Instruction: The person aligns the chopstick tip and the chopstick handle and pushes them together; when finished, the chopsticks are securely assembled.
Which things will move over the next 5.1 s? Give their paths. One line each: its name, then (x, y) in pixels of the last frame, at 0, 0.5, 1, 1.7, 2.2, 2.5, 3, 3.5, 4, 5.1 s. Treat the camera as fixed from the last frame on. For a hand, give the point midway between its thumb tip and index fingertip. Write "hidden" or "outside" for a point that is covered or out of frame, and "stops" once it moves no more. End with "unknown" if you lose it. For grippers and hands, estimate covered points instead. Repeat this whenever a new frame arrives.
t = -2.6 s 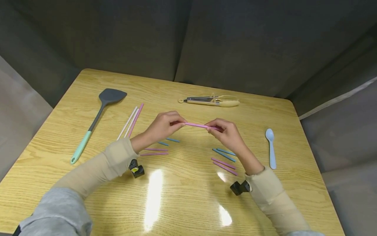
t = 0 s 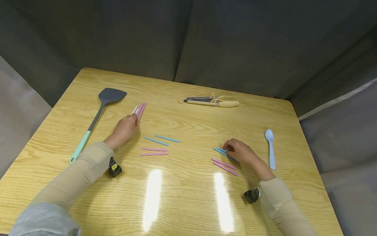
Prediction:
blue chopstick tip: (167, 138) (167, 138) (167, 138) (171, 137) (173, 124) (177, 120) (182, 119) (186, 120) stops
blue chopstick handle: (224, 151) (225, 151) (226, 150) (225, 146) (221, 135) (216, 131) (211, 124) (210, 124) stops
left hand: (144, 124) (145, 126) (173, 136) (176, 137) (180, 125) (182, 121) (188, 120) (190, 120) (191, 122) (192, 124)
right hand: (229, 150) (229, 151) (230, 150) (228, 146) (223, 135) (218, 130) (214, 124) stops

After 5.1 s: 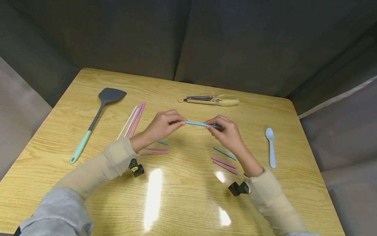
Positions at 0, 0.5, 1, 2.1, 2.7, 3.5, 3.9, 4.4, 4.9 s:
blue chopstick tip: (186, 122) (184, 126) (158, 116) (137, 128) stops
blue chopstick handle: (208, 125) (208, 128) (176, 104) (142, 115) stops
blue chopstick tip: (160, 142) (160, 142) (160, 142) (160, 142) (160, 142) (160, 140) (160, 139) (164, 125) (177, 115)
blue chopstick handle: (224, 153) (224, 153) (224, 153) (226, 147) (224, 137) (220, 134) (219, 134) (218, 131) (218, 124)
left hand: (191, 123) (188, 126) (164, 119) (145, 129) (151, 131) (164, 137) (162, 136) (169, 127) (180, 116)
right hand: (212, 126) (211, 126) (225, 142) (232, 148) (229, 138) (225, 134) (224, 134) (223, 131) (222, 124)

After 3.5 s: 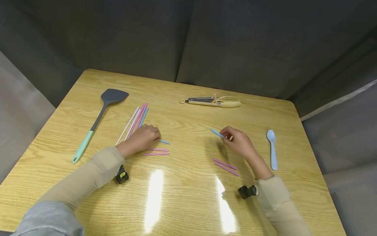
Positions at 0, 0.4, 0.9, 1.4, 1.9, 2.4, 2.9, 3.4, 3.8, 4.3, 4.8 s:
blue chopstick tip: (161, 141) (161, 140) (165, 127) (177, 116) (187, 114) (188, 115) (189, 117) (191, 116) (191, 115) (190, 118) (172, 112)
blue chopstick handle: (221, 135) (220, 135) (219, 133) (219, 125) (215, 120) (212, 120) (212, 122) (213, 121) (214, 121) (214, 123) (193, 103)
left hand: (166, 138) (163, 137) (170, 128) (182, 117) (191, 115) (192, 116) (193, 118) (195, 117) (196, 117) (192, 119) (176, 115)
right hand: (225, 136) (225, 136) (224, 132) (223, 126) (219, 121) (217, 121) (216, 122) (216, 122) (217, 120) (219, 120) (233, 134)

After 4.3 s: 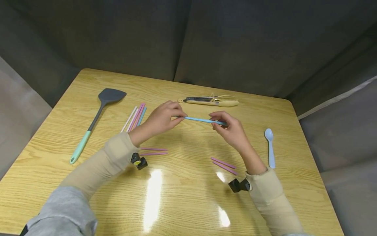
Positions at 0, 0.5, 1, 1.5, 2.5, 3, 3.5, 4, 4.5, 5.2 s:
blue chopstick tip: (188, 118) (170, 112) (146, 116) (141, 123) (137, 130) stops
blue chopstick handle: (212, 122) (191, 103) (157, 106) (149, 109) (145, 112) stops
pink chopstick tip: (154, 149) (154, 149) (154, 149) (154, 149) (154, 149) (159, 150) (161, 147) (164, 134) (166, 122) (181, 120)
pink chopstick handle: (223, 163) (223, 163) (223, 163) (223, 163) (223, 163) (222, 162) (223, 160) (224, 149) (222, 135) (215, 125)
left hand: (190, 119) (174, 114) (155, 116) (150, 122) (163, 142) (164, 150) (167, 146) (172, 135) (174, 122) (186, 120)
right hand: (217, 119) (231, 133) (229, 155) (228, 160) (228, 160) (228, 161) (228, 161) (229, 150) (226, 135) (217, 126)

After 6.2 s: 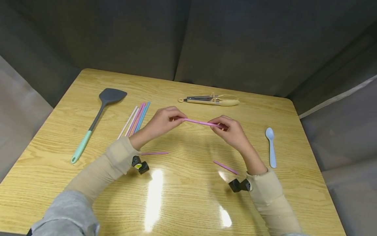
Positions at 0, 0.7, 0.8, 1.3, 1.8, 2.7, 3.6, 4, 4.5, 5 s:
pink chopstick tip: (188, 120) (188, 120) (189, 120) (188, 122) (187, 122) (181, 118) (149, 121) hidden hidden hidden
pink chopstick handle: (211, 125) (211, 124) (210, 124) (208, 126) (208, 126) (206, 117) (155, 106) (149, 110) stops
pink chopstick handle: (226, 168) (226, 168) (226, 168) (226, 168) (226, 168) (226, 168) (224, 166) (224, 158) (223, 151) (222, 149)
right hand: (215, 125) (215, 125) (215, 126) (213, 127) (213, 127) (225, 128) (228, 165) (228, 158) (227, 152) (227, 150)

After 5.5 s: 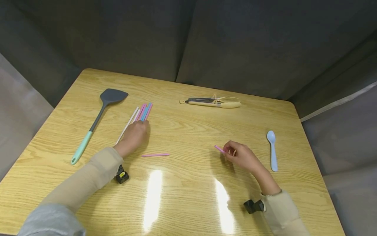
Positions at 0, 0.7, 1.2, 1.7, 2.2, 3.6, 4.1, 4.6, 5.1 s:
pink chopstick tip: (156, 155) (159, 155) (162, 149) (170, 126) (179, 117) (191, 121) (192, 122) (192, 124) (189, 127)
pink chopstick handle: (224, 152) (224, 149) (224, 145) (225, 133) (223, 126) (215, 125) (214, 126) (214, 128) (213, 130)
left hand: (152, 129) (167, 155) (169, 149) (178, 127) (188, 118) (197, 122) (197, 123) (197, 125) (193, 127)
right hand: (228, 152) (228, 149) (228, 146) (229, 133) (226, 126) (219, 126) (217, 127) stops

